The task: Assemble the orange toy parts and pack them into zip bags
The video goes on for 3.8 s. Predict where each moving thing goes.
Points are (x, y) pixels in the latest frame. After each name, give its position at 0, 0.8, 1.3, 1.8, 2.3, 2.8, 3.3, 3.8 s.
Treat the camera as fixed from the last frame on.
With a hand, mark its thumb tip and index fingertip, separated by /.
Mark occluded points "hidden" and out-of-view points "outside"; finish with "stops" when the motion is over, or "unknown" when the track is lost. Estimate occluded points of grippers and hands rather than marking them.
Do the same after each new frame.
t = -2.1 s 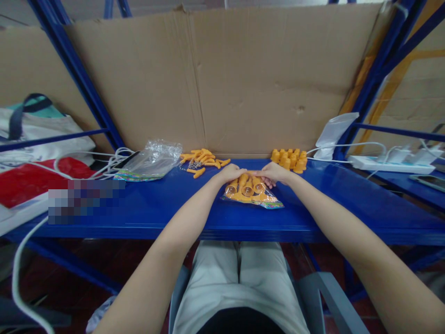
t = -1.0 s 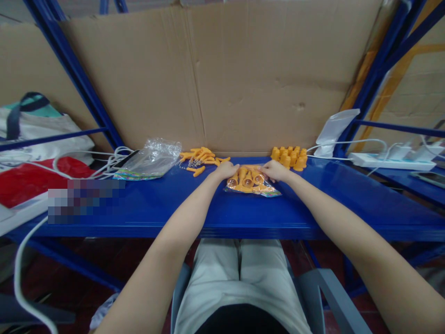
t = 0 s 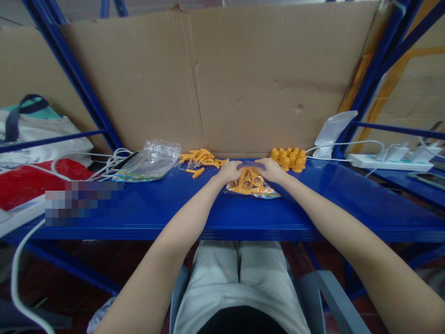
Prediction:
clear bag filled with orange parts: (250, 182) (251, 183) (252, 185) (254, 189) (258, 194) stops
left hand: (240, 169)/(242, 163) (240, 169)/(244, 169) (248, 165)/(243, 169) (257, 173)/(258, 173) (260, 176)/(261, 180) (257, 174)/(257, 178) stops
right hand: (258, 168)/(252, 162) (262, 169)/(255, 170) (259, 168)/(251, 173) (269, 158)/(265, 165) (260, 165)/(260, 170) (254, 165)/(265, 173) (255, 170)/(263, 179) (253, 175)/(257, 180)

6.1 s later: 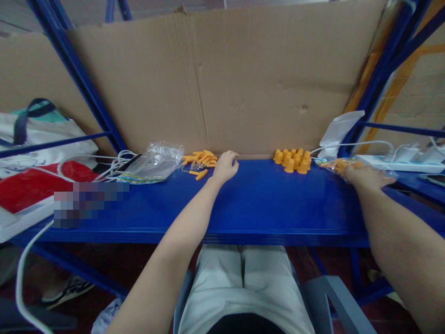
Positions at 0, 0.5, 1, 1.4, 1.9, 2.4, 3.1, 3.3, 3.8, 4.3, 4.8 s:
clear bag filled with orange parts: (348, 168) (349, 168) (359, 172) (361, 171) (356, 171) stops
orange T-handle with metal spiral: (200, 174) (200, 174) (200, 174) (200, 174) hidden hidden (212, 165) (240, 167) (247, 165) (243, 165) (239, 169)
left hand: (234, 162)/(239, 159) (237, 164)/(242, 161) (239, 167)/(245, 165) (239, 168)/(244, 165) (212, 173)/(204, 162) (211, 171)/(206, 163) (222, 164)/(217, 162) (235, 165)/(240, 163) (240, 161)/(243, 159) (243, 169)/(238, 164) (233, 172)/(234, 162)
right hand: (350, 164)/(367, 167) (335, 160)/(372, 170) (336, 159)/(349, 163) (333, 160)/(349, 162) (318, 148)/(318, 141) (296, 157)/(290, 155) (294, 163)/(290, 160) stops

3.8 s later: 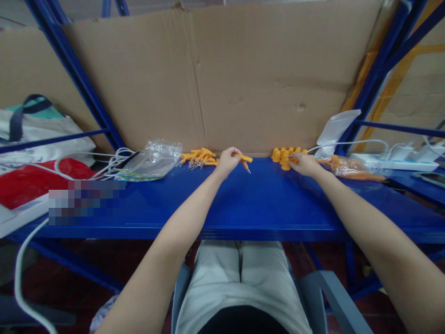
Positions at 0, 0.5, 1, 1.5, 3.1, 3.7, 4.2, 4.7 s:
orange T-handle with metal spiral: (245, 162) (241, 162) (237, 167) (238, 169) stops
orange bell-shaped sleeve: (286, 163) (286, 163) (286, 163) (283, 163) hidden (264, 160) (265, 162) (268, 165)
left hand: (238, 159)/(241, 156) (241, 166)/(236, 162) (231, 170)/(232, 160) (232, 172)/(236, 169) stops

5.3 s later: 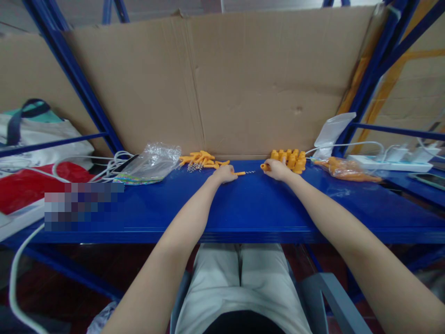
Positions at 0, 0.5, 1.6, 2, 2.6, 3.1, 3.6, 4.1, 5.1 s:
orange bell-shaped sleeve: (265, 167) (263, 168) (256, 168) stops
left hand: (235, 178)/(234, 176) (234, 177)/(235, 173) (236, 174)/(240, 167) stops
right hand: (265, 170)/(262, 167) (264, 170)/(261, 167) (259, 171)/(255, 167) (256, 169)/(253, 162) (258, 163)/(259, 168) (257, 168)/(259, 168) (255, 166)/(256, 167) (253, 163)/(257, 172) (254, 160)/(257, 172)

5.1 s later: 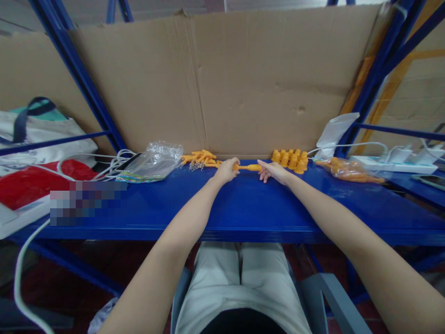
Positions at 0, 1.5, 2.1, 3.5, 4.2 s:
orange T-handle with metal spiral: (241, 168) (251, 159) (260, 160) stops
orange bell-shaped sleeve: (254, 168) (264, 160) (267, 163) (268, 167) (268, 167)
orange T-handle with metal spiral: hidden hidden hidden (217, 168) (211, 154)
left hand: (236, 173)/(239, 166) (236, 171)/(239, 159) (235, 171)/(238, 170) (216, 168)/(218, 166) (207, 159)/(211, 152)
right hand: (255, 159)/(258, 172) (265, 165)/(262, 156) (270, 164)/(266, 164) (273, 167)/(269, 163) (272, 168)/(269, 165)

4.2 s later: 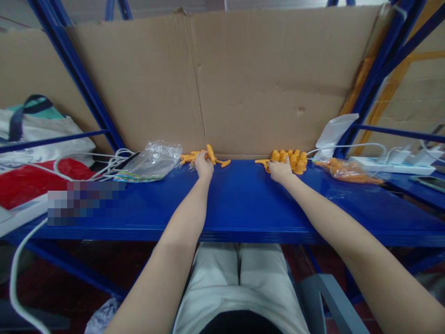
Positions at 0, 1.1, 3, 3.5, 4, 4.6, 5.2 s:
orange T-handle with metal spiral: (211, 154) (231, 162) (240, 169) stops
orange bell-shaped sleeve: hidden hidden hidden (268, 167) (267, 166) (259, 168) (259, 168)
left hand: (206, 158)/(210, 152) (230, 159)/(227, 152) (238, 173)/(237, 169) stops

